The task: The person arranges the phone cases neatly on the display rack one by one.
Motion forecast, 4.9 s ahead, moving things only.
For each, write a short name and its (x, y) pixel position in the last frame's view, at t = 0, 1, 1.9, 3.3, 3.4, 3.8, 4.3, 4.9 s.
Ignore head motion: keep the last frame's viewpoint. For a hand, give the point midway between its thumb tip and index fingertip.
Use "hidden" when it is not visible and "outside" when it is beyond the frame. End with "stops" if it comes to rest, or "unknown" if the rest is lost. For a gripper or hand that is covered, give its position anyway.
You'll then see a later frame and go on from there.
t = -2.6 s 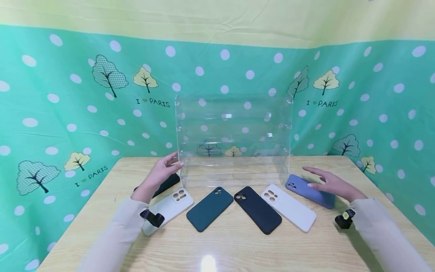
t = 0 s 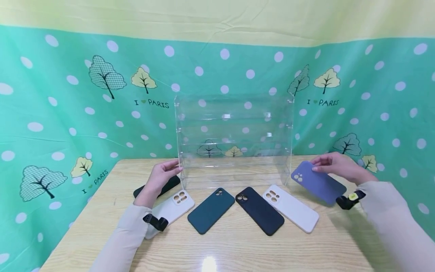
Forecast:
purple phone case: (319, 184) (295, 104) (287, 66) (268, 92) stops
right hand: (311, 168) (306, 86) (303, 52) (278, 79) (278, 80) (275, 81) (281, 83) (284, 166)

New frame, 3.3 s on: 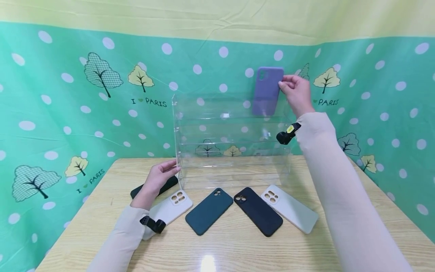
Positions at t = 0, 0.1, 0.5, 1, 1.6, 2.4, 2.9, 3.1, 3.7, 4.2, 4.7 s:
white phone case: (290, 209) (290, 209) (290, 209) (290, 209) (290, 209) (290, 209) (289, 209) (289, 209) (289, 208) (293, 205) (294, 197)
right hand: (278, 78) (277, 79) (275, 80) (281, 82) (284, 167) (282, 195) (280, 199) (280, 201) (280, 198) (285, 185) (285, 180)

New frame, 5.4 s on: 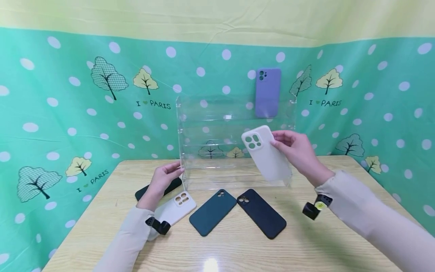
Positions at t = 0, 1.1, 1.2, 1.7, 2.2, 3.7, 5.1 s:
white phone case: (267, 154) (242, 79) (239, 74) (223, 67) (214, 81) (209, 92) (209, 92)
right hand: (269, 138) (254, 67) (251, 63) (233, 58) (222, 67) (221, 84) (251, 194)

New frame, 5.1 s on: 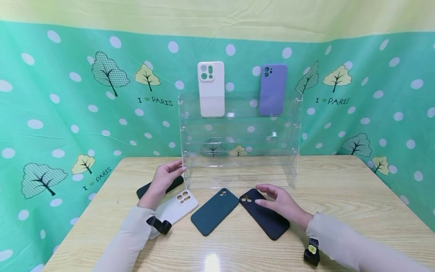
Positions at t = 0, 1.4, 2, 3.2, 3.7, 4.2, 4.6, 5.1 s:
black phone case: (264, 214) (263, 215) (263, 214) (263, 213) (263, 211) (269, 187) (275, 147) (279, 106)
right hand: (255, 195) (250, 201) (249, 201) (251, 197) (256, 188) (266, 163) (277, 123) (288, 81)

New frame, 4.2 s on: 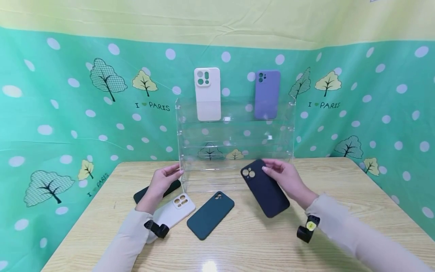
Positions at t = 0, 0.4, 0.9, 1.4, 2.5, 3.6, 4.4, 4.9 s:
black phone case: (265, 188) (270, 149) (272, 109) (274, 95) (268, 118) stops
right hand: (261, 165) (271, 126) (281, 86) (286, 74) (277, 102) (278, 108) (272, 123) (285, 147)

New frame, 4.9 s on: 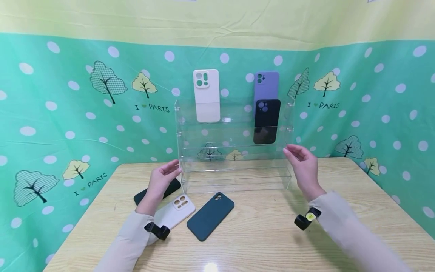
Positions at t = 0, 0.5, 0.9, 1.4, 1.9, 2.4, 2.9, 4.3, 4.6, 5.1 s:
dark teal phone case: (211, 216) (211, 216) (211, 216) (211, 216) (211, 216) (212, 216) (212, 216) (207, 224) (206, 214) (207, 168)
left hand: (176, 165) (176, 159) (199, 179) (213, 192) (217, 199) (220, 203) (220, 204) (219, 205) (216, 194) (205, 147)
right hand: (284, 148) (294, 161) (290, 165) (287, 165) stops

